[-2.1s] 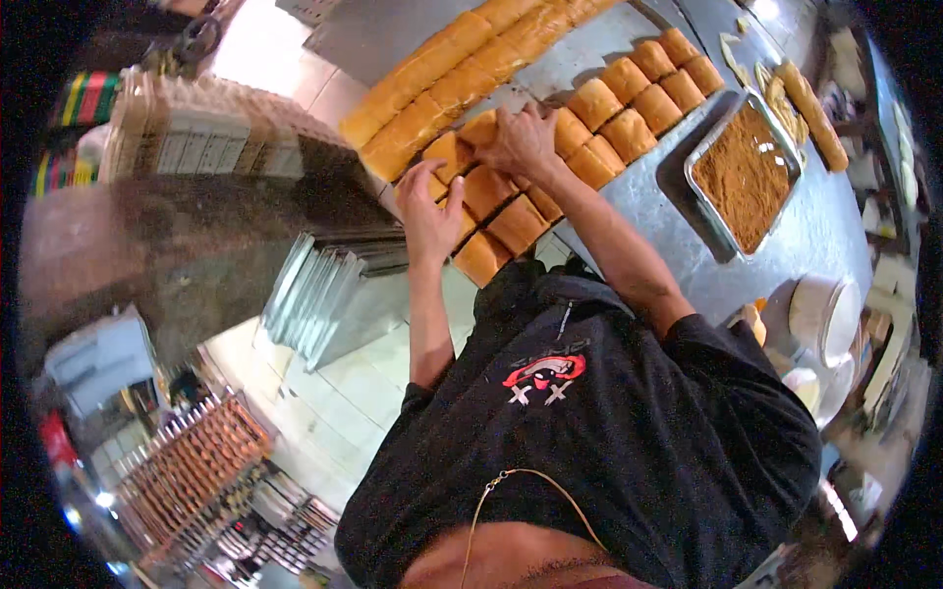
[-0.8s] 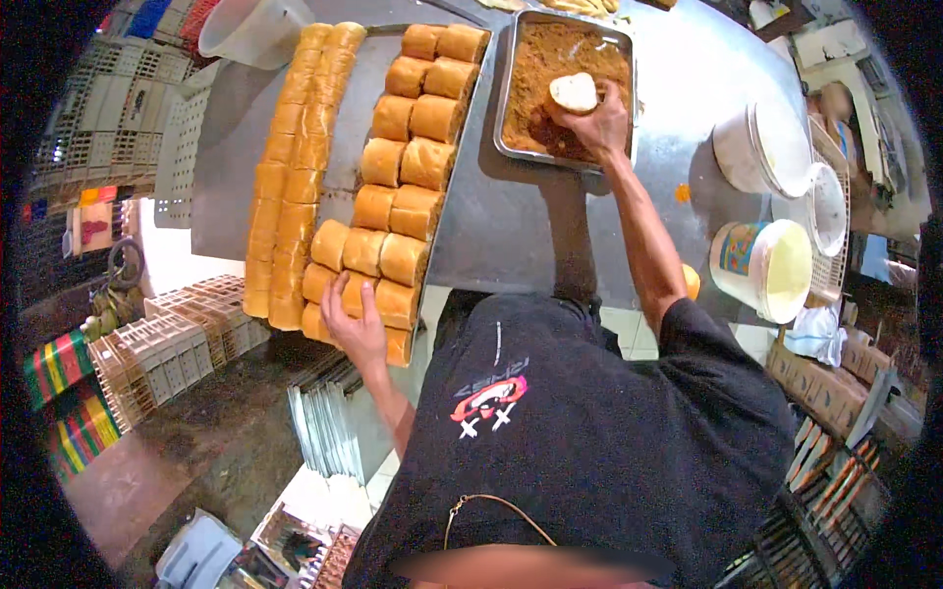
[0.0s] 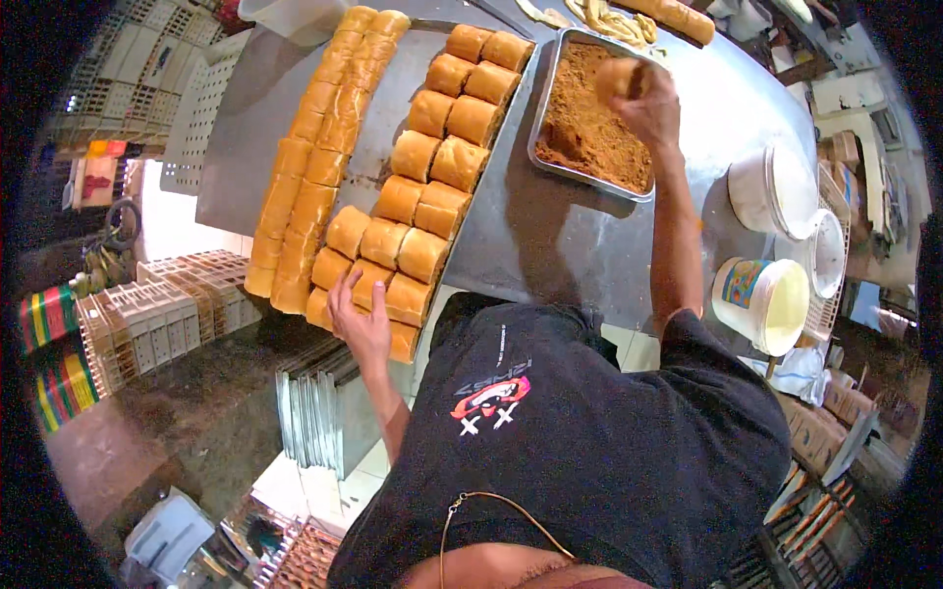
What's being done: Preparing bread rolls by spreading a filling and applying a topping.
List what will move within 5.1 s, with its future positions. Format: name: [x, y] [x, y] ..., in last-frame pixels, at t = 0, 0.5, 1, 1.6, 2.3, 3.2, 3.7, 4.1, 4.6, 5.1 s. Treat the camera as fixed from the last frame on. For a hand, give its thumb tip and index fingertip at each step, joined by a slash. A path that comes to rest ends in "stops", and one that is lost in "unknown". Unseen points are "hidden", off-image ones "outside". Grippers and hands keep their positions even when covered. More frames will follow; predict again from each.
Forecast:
cut bread roll: [619, 81] [616, 115] [352, 184] [362, 190] stops
cut bread roll: hidden hidden hidden [685, 310] [711, 250] [690, 204] [630, 117] [614, 104] [624, 106] [478, 81]
left hand: [379, 284]/[358, 273] [370, 304]/[351, 296] [357, 322]/[336, 314] [448, 218]/[438, 196] [635, 95]/[624, 65] [610, 135]/[608, 105] [587, 196]/[580, 151] [546, 227]/[535, 177] [513, 242]/[500, 196] [430, 255]/[403, 223]
right hand: [603, 91]/[634, 61] [598, 123]/[611, 101] [366, 196]/[369, 153] [678, 300]/[687, 265] [667, 271]/[697, 247] [652, 234]/[679, 203] [603, 129]/[641, 103] [608, 117]/[624, 74] [616, 118]/[626, 86] [483, 103]/[490, 61]

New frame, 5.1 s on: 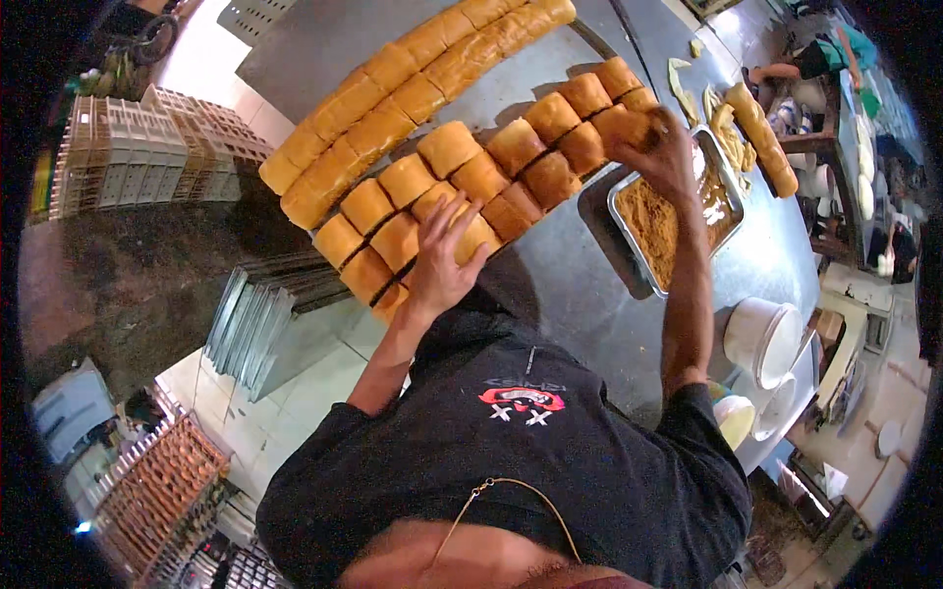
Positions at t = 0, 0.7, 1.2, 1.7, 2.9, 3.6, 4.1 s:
cut bread roll: [631, 130] [484, 119] [524, 123] stops
long sliced bread loaf: [343, 163] [343, 163] [360, 157] [366, 144] [604, 369] stops
long sliced bread loaf: [479, 52] [479, 52] [479, 52] [479, 52] [479, 52] [504, 41] [513, 33]
left hand: [488, 247]/[481, 204] [359, 213]/[337, 184] [343, 208]/[331, 160] [339, 192]/[321, 161] [590, 342]/[619, 301] [473, 92]/[458, 49] [466, 74]/[458, 41]
right hand: [615, 146]/[640, 115] [467, 121]/[483, 95] [401, 141]/[377, 121] [393, 132]/[359, 125] [627, 364]/[657, 335] [537, 47]/[514, 10] [544, 29]/outside

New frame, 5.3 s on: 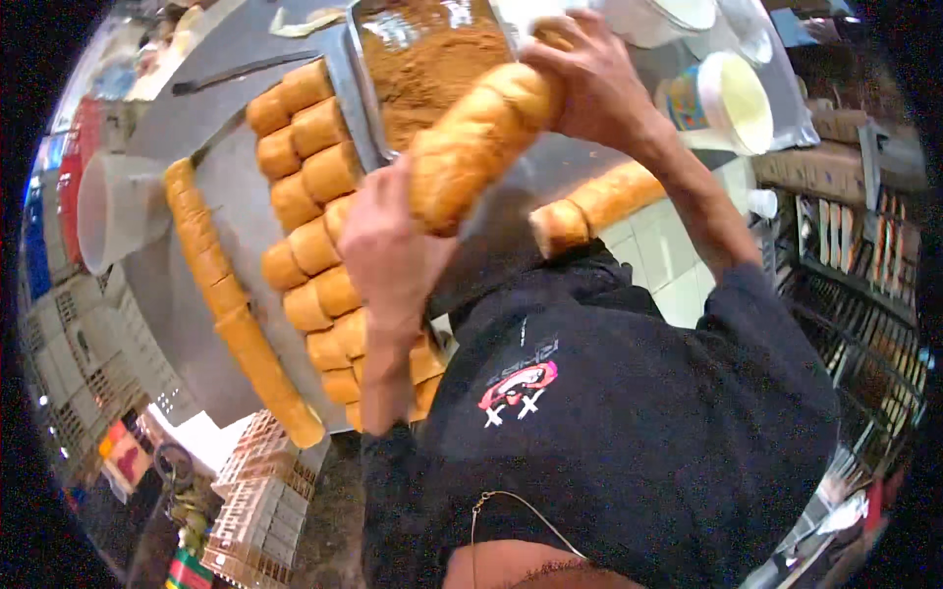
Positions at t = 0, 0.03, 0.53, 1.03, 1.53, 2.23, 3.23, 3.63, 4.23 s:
long sliced bread loaf: [479, 135] [512, 133] [576, 149] [608, 139] [631, 139] [616, 142] stops
tub of yellow spread: [719, 103] [719, 103] [719, 103] [739, 101] [700, 102] [697, 102] [700, 101] [700, 101] [710, 108]
green plastic spatula: hidden hidden [687, 103] [687, 103] [694, 94] [755, 150] [781, 180] [733, 152] [791, 114]
left hand: [437, 212]/[392, 162] [480, 199]/[447, 143] [559, 186]/[536, 135] [628, 161]/[608, 126] [664, 135]/[664, 99] [696, 118]/[684, 123] [701, 116]/[689, 120] [699, 119]/[689, 122] [717, 130]/[701, 124]
right hand: [520, 96]/[503, 57] [572, 105]/[561, 65] [617, 163]/[624, 125] [780, 88]/[783, 79] [688, 90]/[688, 87] [766, 202]/[763, 179] [792, 216]/[794, 198] [740, 175]/[730, 184] [808, 146]/[807, 135]

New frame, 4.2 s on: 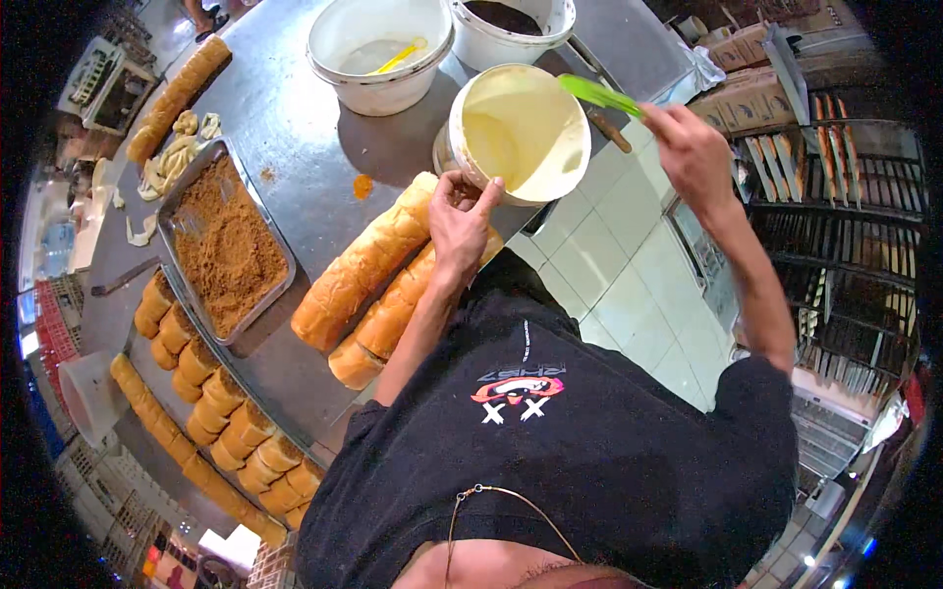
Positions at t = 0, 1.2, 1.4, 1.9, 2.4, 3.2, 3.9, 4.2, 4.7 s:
tub of yellow spread: [514, 135] [524, 144] [515, 140] [510, 137] [518, 140] [507, 131] [514, 126] [517, 131] [529, 155]
green plastic spatula: [604, 97] [571, 195] [545, 189] [514, 155] [520, 134] [517, 155] [544, 93] [562, 177] [548, 179]
left hand: [497, 179]/[482, 178] [506, 185]/[496, 188] [508, 196]/[499, 193] [461, 144]/[453, 150] [472, 149]/[463, 155] [524, 198]/[510, 193] [472, 150]/[474, 156] [481, 161]/[483, 166] [465, 179]/[434, 181]
right hand: [653, 128]/[647, 111] [584, 186]/[592, 184] [566, 194]/[578, 198] [534, 137]/[528, 135] [545, 120]/[545, 120] [549, 138]/[552, 137] [564, 72]/[564, 71] [598, 152]/[591, 153] [561, 148]/[559, 147]

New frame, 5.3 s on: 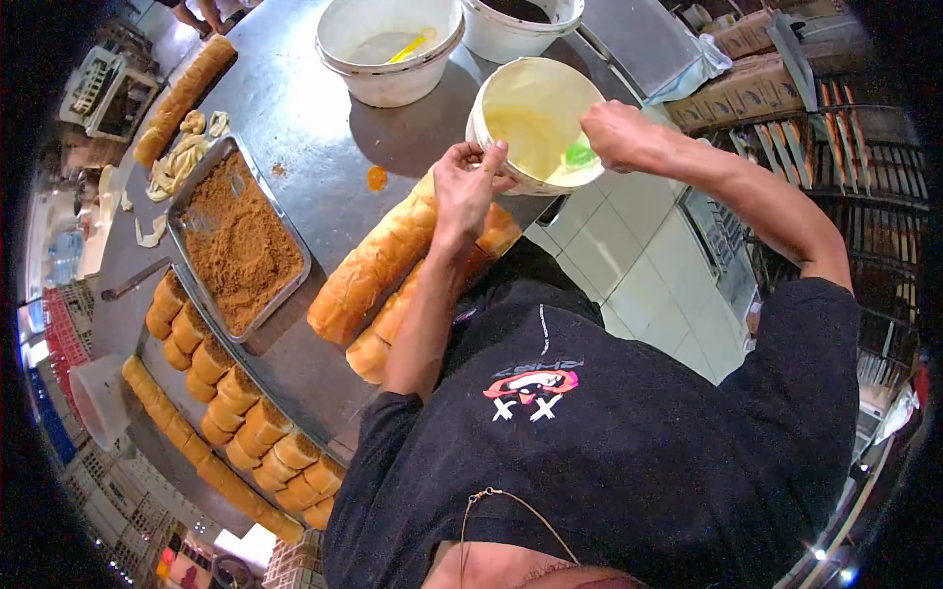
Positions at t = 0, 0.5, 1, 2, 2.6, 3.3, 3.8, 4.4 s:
tub of yellow spread: [538, 127] [525, 125] [551, 129] [511, 95] [504, 92] [514, 90] stops
green plastic spatula: [581, 153] [533, 124] [534, 105] [562, 121] [606, 107] [634, 134] [572, 63] [542, 114]
left hand: [504, 140]/[499, 150] [536, 193]/[515, 180] [531, 153]/[503, 154] [499, 123]/[485, 132] [489, 117]/[480, 125] [503, 119]/[488, 124] stops
right hand: [605, 141]/[603, 139] [577, 118]/[565, 110] [559, 96]/[554, 94] [619, 145]/[600, 134] [643, 138]/[640, 132] [665, 142]/[671, 147] [575, 33]/[580, 33] [564, 110]/[578, 103]

